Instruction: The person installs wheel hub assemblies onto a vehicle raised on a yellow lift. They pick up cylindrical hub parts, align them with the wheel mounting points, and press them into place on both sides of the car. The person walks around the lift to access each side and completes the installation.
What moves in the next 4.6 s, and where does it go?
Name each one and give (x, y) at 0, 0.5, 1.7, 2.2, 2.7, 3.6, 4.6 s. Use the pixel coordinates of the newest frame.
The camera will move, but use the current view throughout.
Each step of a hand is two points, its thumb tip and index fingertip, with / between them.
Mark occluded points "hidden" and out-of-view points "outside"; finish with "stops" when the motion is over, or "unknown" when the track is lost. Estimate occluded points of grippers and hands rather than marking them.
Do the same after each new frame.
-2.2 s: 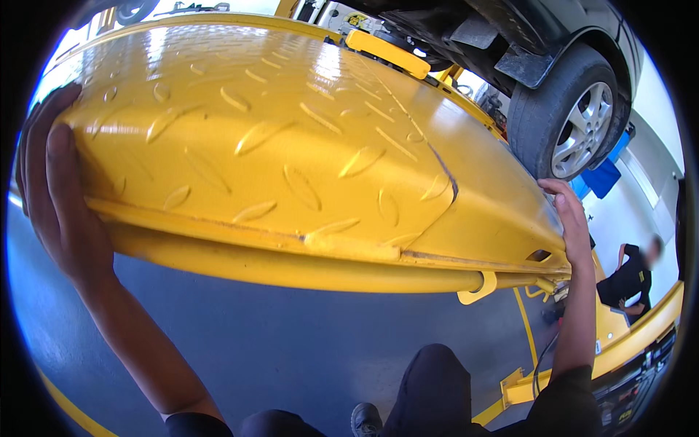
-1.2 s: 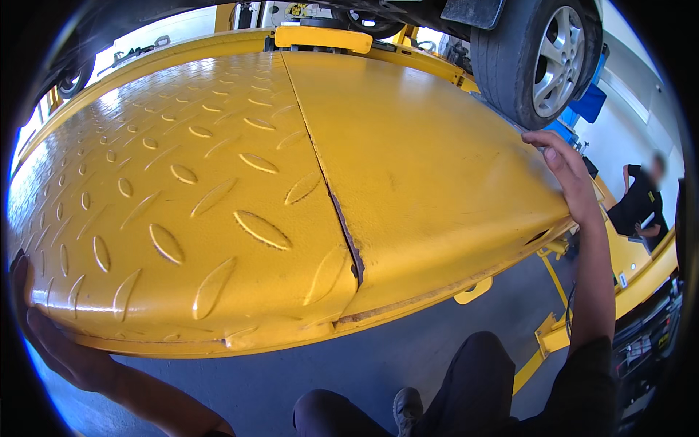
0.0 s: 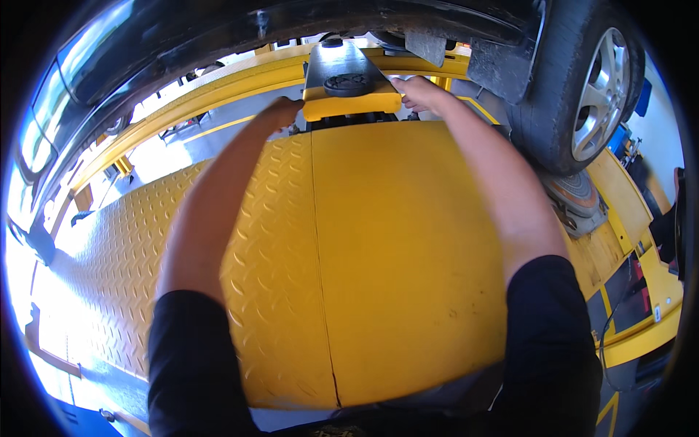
round rubber lift pad with threaded stem: (348, 83) (348, 83) (344, 94) (351, 91) (340, 70) (423, 100) (457, 130)
left hand: (308, 99)/(299, 114) (318, 88)/(310, 105) (317, 97)/(315, 103) (319, 91)/(317, 99) (316, 91)/(315, 103) (357, 125)/(347, 94) (275, 225)/(249, 157)
right hand: (389, 78)/(397, 89) (377, 81)/(383, 84) (322, 104)/(344, 77) (327, 102)/(344, 74) (322, 54)/(335, 41) (440, 64)/(411, 79) (482, 88)/(454, 91)

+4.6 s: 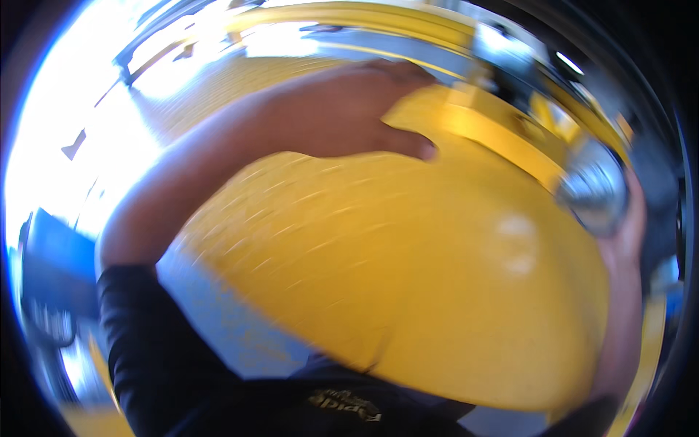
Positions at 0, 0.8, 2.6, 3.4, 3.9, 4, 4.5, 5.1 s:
round rubber lift pad with threaded stem: (596, 189) hidden hidden outside outside outside outside outside
left hand: (422, 161)/(422, 81) (237, 338)/(210, 287) outside outside outside outside outside outside

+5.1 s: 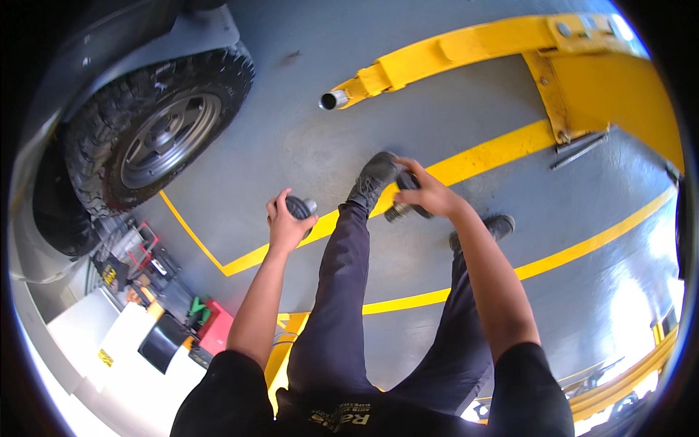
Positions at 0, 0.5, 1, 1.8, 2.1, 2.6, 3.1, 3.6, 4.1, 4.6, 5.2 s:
round rubber lift pad with threaded stem: (411, 197) (339, 133) (338, 122) (405, 172) (395, 149) (358, 103) (371, 123) (389, 141) (400, 142) (438, 190) (444, 214)
round rubber lift pad with short stem: (298, 210) (276, 226) (271, 198) (321, 141) (322, 137) (327, 126) (333, 136) (352, 141) (326, 126) (334, 99) (339, 90)
metal extension sleeve: (333, 101) (333, 101) (333, 101) (333, 101) (333, 101) (342, 101) (348, 115) (370, 131) stops
left hand: (314, 218)/(287, 189) (291, 236)/(269, 213) (285, 207)/(263, 182) (334, 151)/(319, 127) (333, 149)/(317, 117) (333, 136)/(331, 91) (334, 153)/(336, 100) (353, 161)/(364, 121) (331, 141)/(322, 100) (341, 113)/(329, 77) (355, 99)/(323, 77)
right hand: (399, 199)/(400, 165) (325, 139)/(343, 104) (325, 133)/(347, 109) (393, 177)/(407, 146) (374, 138)/(382, 122) (349, 77)/(343, 95) (372, 92)/(348, 101) (392, 116)/(373, 122) (403, 118)/(385, 125) (444, 164)/(427, 170) (451, 189)/(433, 192)

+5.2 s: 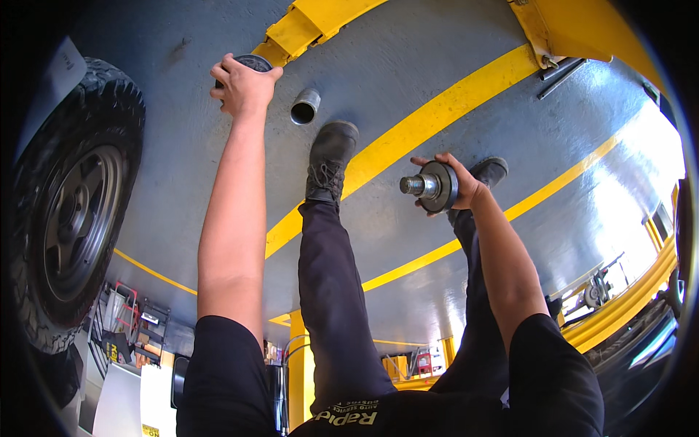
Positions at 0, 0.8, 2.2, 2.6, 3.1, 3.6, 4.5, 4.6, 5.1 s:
round rubber lift pad with threaded stem: (434, 186) (445, 200) (438, 412) (438, 405) (470, 404) (465, 401) (488, 408) (490, 408) (495, 410)
round rubber lift pad with short stem: (250, 68) (243, 80) hidden hidden hidden hidden hidden hidden hidden
metal extension sleeve: (306, 106) (306, 106) (556, 385) (532, 392) (525, 378) (526, 373) (521, 388) (517, 390) (508, 397)
left hand: (276, 72)/(224, 59) (315, 111)/(288, 85) (556, 388)/(568, 381) (531, 396)/(541, 389) (522, 382)/(532, 380) (521, 380)/(532, 377) (519, 387)/(521, 391) (518, 387)/(517, 394) (511, 392)/(507, 401)
right hand: (437, 155)/(412, 161) (452, 170)/(426, 174) (439, 415)/(446, 402) (431, 410)/(439, 397) (458, 408)/(467, 397) (456, 404)/(464, 392) (478, 417)/(483, 400) (482, 418)/(485, 401) (494, 415)/(488, 404)

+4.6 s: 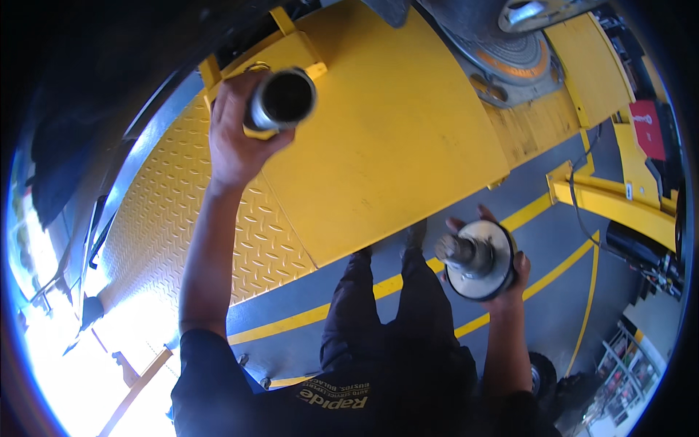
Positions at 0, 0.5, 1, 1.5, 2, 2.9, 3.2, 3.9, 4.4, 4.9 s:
round rubber lift pad with threaded stem: (476, 259) (465, 246) (485, 273) (485, 308) (475, 320) (452, 302) (452, 306) (430, 312) (384, 280) (265, 112)
metal extension sleeve: (281, 101) (376, 202) (412, 244) (439, 282) (433, 287) (428, 284) (428, 287) (418, 287) (399, 272) (327, 165)
left hand: (288, 119)/(265, 75) (364, 211)/(381, 182) (385, 238)/(419, 228) (409, 268)/(432, 270) (413, 281)/(431, 291) (420, 278)/(426, 261) (418, 281)/(423, 263) (431, 283)/(432, 277) (403, 264)/(399, 235) (306, 140)/(279, 98)
right hand: (528, 253)/(478, 205) (484, 245)/(473, 187) (477, 306)/(496, 213) (447, 350)/(523, 290) (445, 349)/(492, 330) (430, 328)/(442, 323) (433, 332)/(441, 323) (414, 342)/(424, 313) (381, 310)/(365, 249) (316, 226)/(277, 160)

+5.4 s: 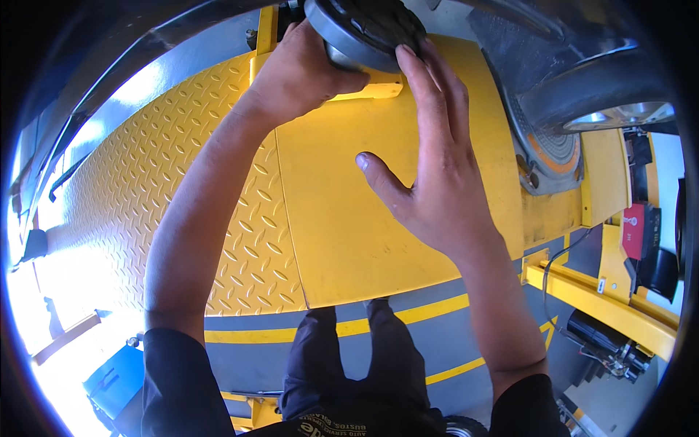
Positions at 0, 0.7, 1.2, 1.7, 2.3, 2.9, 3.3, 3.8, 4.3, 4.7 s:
round rubber lift pad with threaded stem: (366, 27) (293, 42) (260, 52) (273, 42) (272, 60) (291, 13) outside (286, 5) (264, 16) (277, 17)
metal extension sleeve: (344, 57) (315, 64) (303, 67) (321, 56) (330, 62) (318, 47) (311, 38) (314, 44) (295, 50) hidden
left hand: (380, 77)/(375, 10) (243, 60)/(280, 48) (245, 71)/(279, 62) (285, 68)/(286, 40) (306, 74)/(294, 36) (328, 47)/(325, 9) (314, 34)/(308, 3) (318, 46)/(318, 16) (310, 56)/(287, 28) (323, 65)/(310, 34)
right hand: (375, 153)/(403, 54) (356, 171)/(350, 108) (313, 190)/(312, 115) (290, 195)/(285, 127) (368, 110)/(383, 71) (356, 31)/(364, 24) (362, 33)/(364, 32) (363, 43)/(364, 35) (362, 57)/(367, 47) (351, 52)/(364, 41)

